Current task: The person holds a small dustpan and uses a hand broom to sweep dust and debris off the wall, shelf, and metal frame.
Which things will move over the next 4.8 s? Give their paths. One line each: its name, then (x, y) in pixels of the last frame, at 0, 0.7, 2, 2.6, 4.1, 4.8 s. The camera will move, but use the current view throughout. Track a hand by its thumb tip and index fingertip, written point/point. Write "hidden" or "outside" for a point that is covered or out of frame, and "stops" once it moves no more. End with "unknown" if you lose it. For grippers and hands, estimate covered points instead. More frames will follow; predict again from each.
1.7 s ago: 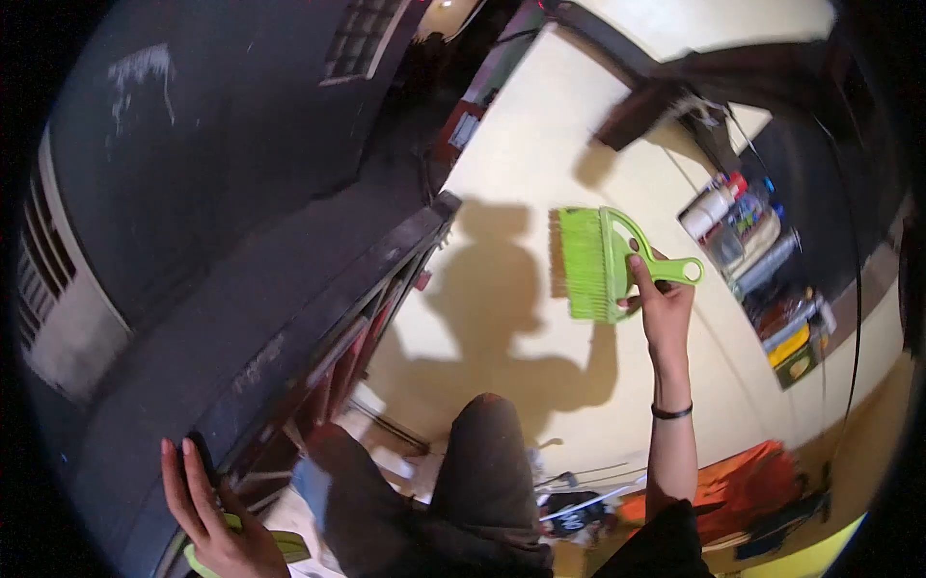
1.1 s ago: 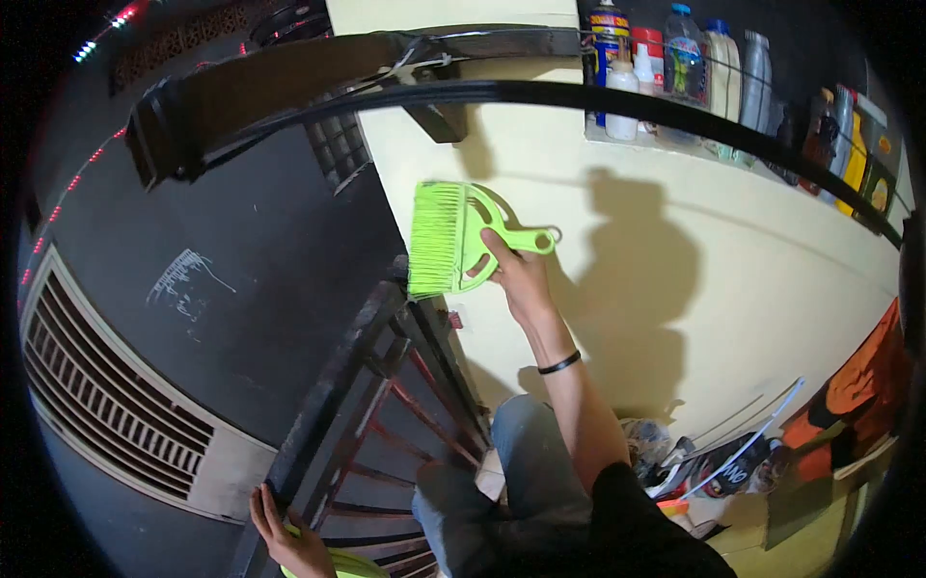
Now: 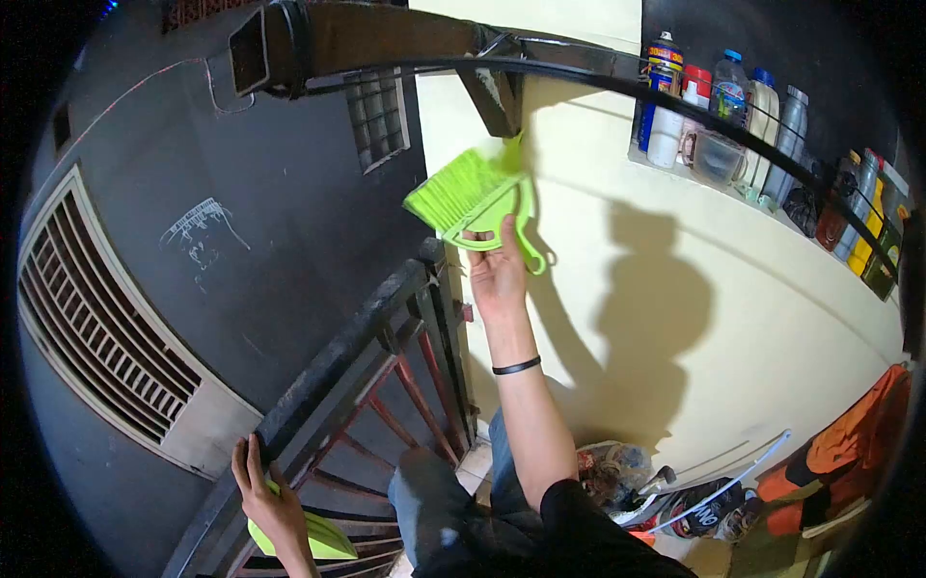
green hand broom: (477, 202) (528, 199) (556, 127) (534, 129) (550, 152) (383, 246)
right hand: (525, 220)/(510, 209) (539, 227)/(521, 214) (569, 140)/(576, 138) (542, 153)/(545, 134) (589, 174)/(576, 156) (410, 234)/(409, 240)

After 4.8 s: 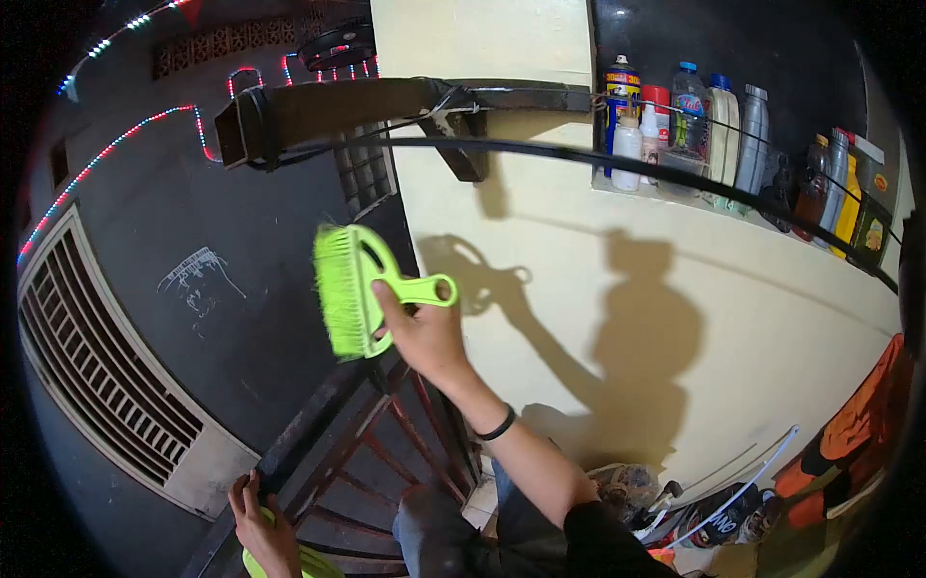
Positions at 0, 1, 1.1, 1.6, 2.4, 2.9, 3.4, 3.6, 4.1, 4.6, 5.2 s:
green hand broom: (362, 292) (539, 164) (547, 158) (524, 174) (500, 210) (401, 265) (383, 162) (391, 161) (368, 167) (370, 169) (338, 172)
small green dustpan: (297, 561) (300, 564) (301, 565) (302, 561) (297, 568) (289, 561) (280, 564) (275, 560) (258, 537) stops
left hand: (267, 504)/(251, 473) (263, 499)/(250, 471) (264, 500)/(250, 472) (264, 499)/(251, 471) (260, 513)/(241, 479) (247, 535)/(226, 507) (253, 543)/(231, 512) (252, 542)/(229, 510) (243, 519)/(223, 500) stops
right hand: (385, 280)/(386, 285) (584, 150)/(577, 146) (583, 149)/(578, 147) (536, 189)/(540, 179) (519, 216)/(521, 235) (401, 267)/(390, 249) (391, 192)/(379, 187) (399, 191)/(386, 184) (384, 184)/(372, 176) (381, 188)/(367, 183) (355, 194)/(339, 191)

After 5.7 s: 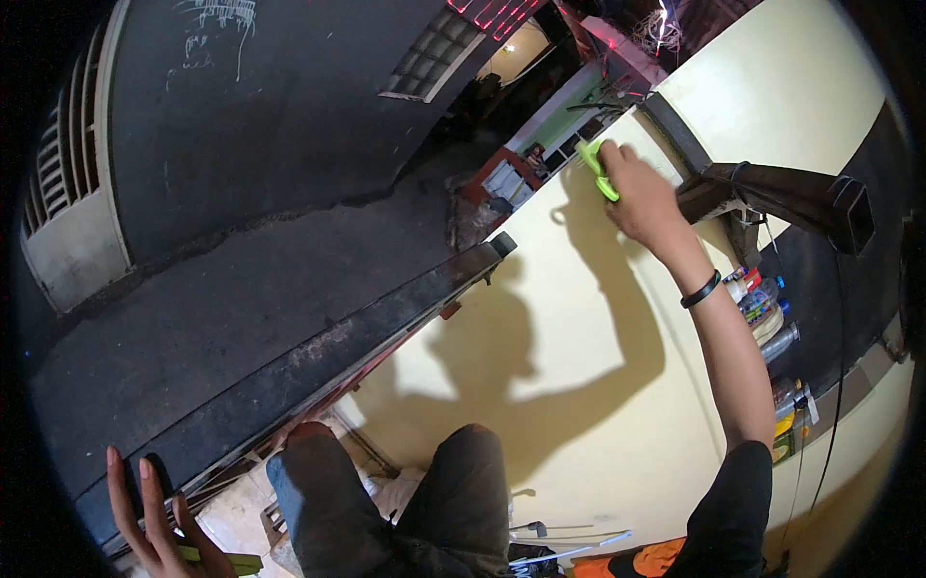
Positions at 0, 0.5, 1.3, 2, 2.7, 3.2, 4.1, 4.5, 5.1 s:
green hand broom: (596, 168) (638, 138) (613, 165) (581, 235) (671, 310) (653, 301) (627, 330) (678, 310) (689, 288)
small green dustpan: (231, 561) (237, 560) (231, 550) hidden hidden outside outside outside outside
left hand: (174, 494)/(145, 460) (176, 489)/(147, 457) (179, 491)/(147, 457) (169, 501)/(144, 465) (175, 515)/(146, 471) (214, 556)/(180, 512) (239, 541)/(174, 494) (233, 536)/(175, 490) (216, 530)/(168, 483)
right hand: (618, 180)/(612, 151) (626, 171)/(617, 149) (612, 185)/(645, 146) (574, 164)/(599, 180) (698, 304)/(699, 289) (675, 296)/(669, 286) (637, 326)/(638, 308) (702, 299)/(705, 285) (700, 296)/(691, 283)

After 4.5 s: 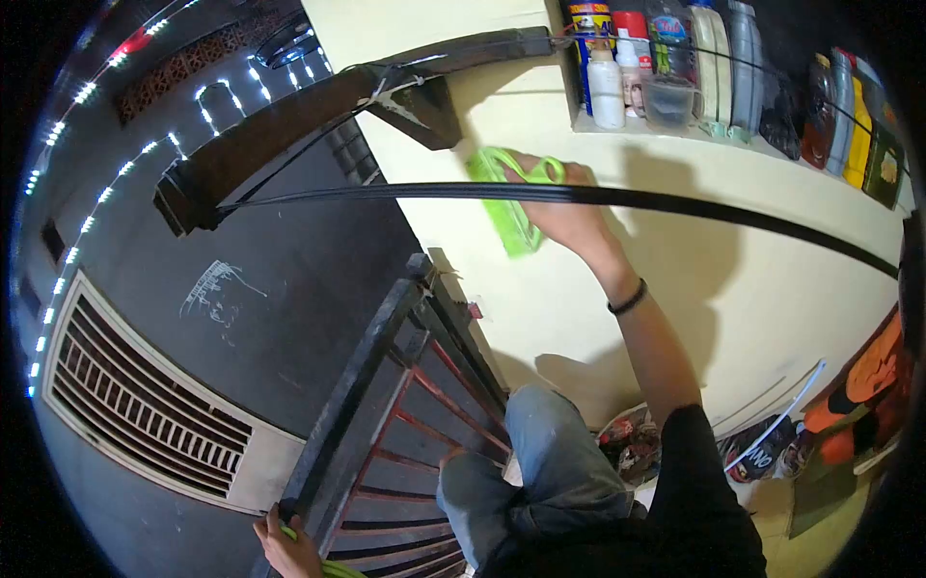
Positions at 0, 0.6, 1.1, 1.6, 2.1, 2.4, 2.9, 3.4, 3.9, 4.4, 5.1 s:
green hand broom: (509, 195) (506, 160) (461, 258) (199, 418) (116, 387) (129, 372) (562, 338) (630, 149) (633, 165) (628, 159) (653, 159)
small green dustpan: (330, 568) (327, 570) (319, 577) outside outside outside (266, 572) outside (284, 577) (278, 577) outside
right hand: (518, 157)/(519, 134) (523, 152)/(514, 146) (488, 226)/(474, 220) (208, 499)/(236, 396) (150, 452)/(132, 413) (172, 454)/(144, 407) (565, 339)/(568, 303) (641, 122)/(657, 99) (642, 114)/(660, 97) (635, 110)/(665, 95) (649, 110)/(686, 87)

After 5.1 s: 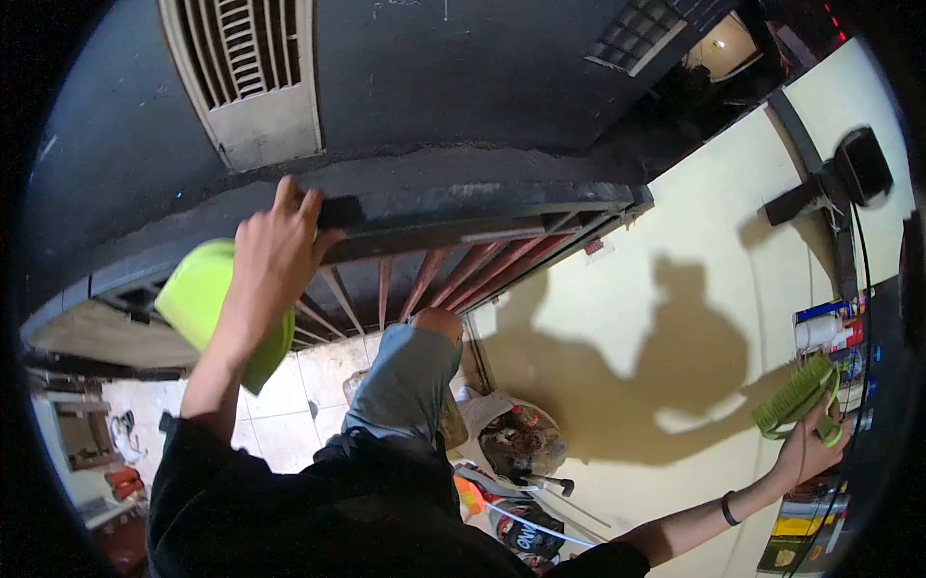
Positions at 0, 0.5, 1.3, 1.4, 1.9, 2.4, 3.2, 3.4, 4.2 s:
green hand broom: (800, 397) (795, 369) (586, 577) (428, 543) (84, 459) hidden hidden hidden (123, 487)
small green dustpan: (220, 306) (239, 453) (236, 562) (213, 553) (127, 516) (173, 545) (90, 489) (80, 449) (68, 418)
left hand: (328, 234)/(310, 201) (266, 400)/(248, 387) (204, 527)/(201, 525) (178, 517)/(176, 516) (110, 475)/(110, 476) (155, 517)/(160, 521) (81, 453)/(81, 453) (85, 426)/(85, 424) (55, 386)/(56, 384)
right hand: (828, 394)/(836, 409) (831, 354)/(850, 357) (513, 542)/(542, 527) (389, 517)/(404, 502) (77, 451)/(78, 446) unknown

